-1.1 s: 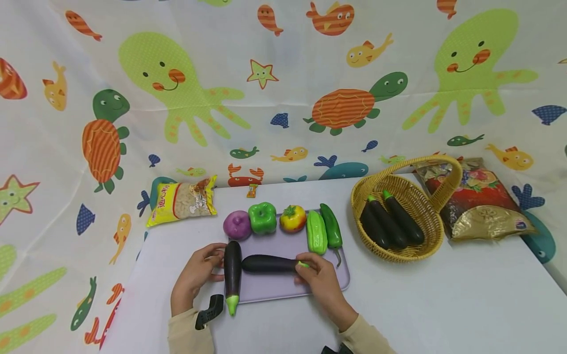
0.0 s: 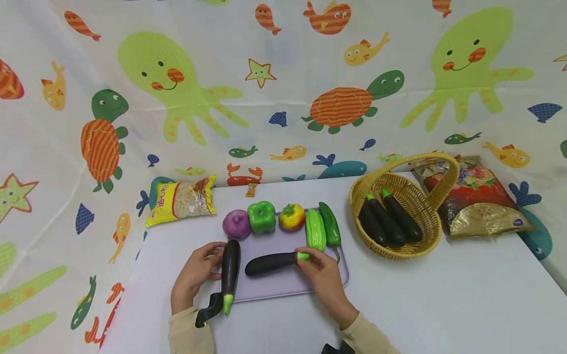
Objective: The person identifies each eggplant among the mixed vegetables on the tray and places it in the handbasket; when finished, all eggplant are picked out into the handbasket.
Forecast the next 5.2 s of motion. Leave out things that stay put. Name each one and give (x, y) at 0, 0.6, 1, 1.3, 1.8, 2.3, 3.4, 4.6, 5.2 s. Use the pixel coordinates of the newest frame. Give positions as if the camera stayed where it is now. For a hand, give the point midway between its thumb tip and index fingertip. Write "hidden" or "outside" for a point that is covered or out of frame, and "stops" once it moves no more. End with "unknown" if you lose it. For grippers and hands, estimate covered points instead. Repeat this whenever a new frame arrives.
dark purple eggplant with green stem: (273, 262) (300, 272) (344, 279) (382, 255) (391, 220) (385, 220) stops
right hand: (292, 257) (324, 250) (365, 240) (391, 213) (382, 184) (371, 191) (368, 194) (373, 188) (381, 223)

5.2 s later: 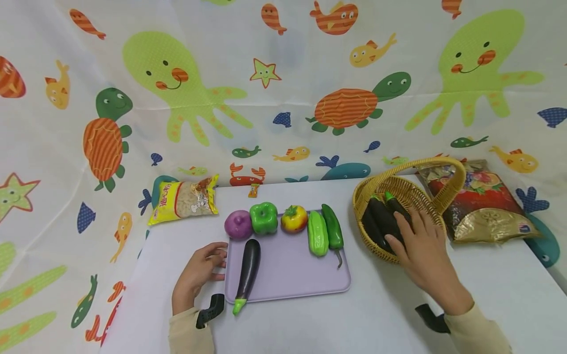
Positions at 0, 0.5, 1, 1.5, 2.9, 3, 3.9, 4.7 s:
dark purple eggplant with green stem: (249, 271) (249, 271) (249, 271) (247, 274) (273, 261) (273, 261) (273, 262) (280, 267)
right hand: (385, 227) (279, 285) (230, 306) (238, 307) (290, 263) (291, 262) (294, 259) (300, 252)

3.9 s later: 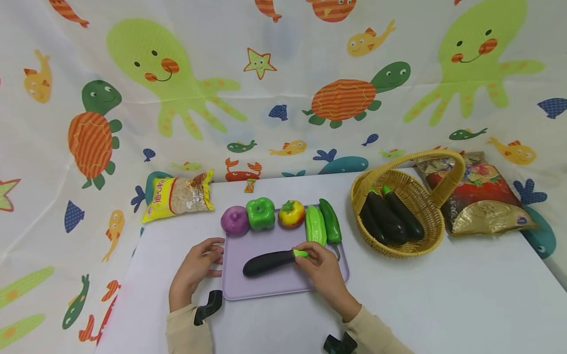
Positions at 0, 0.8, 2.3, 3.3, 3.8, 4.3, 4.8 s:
dark purple eggplant with green stem: (270, 262) (278, 265) (415, 216) (403, 211) stops
right hand: (291, 256) (298, 249) (399, 178) (384, 178) (382, 181) stops

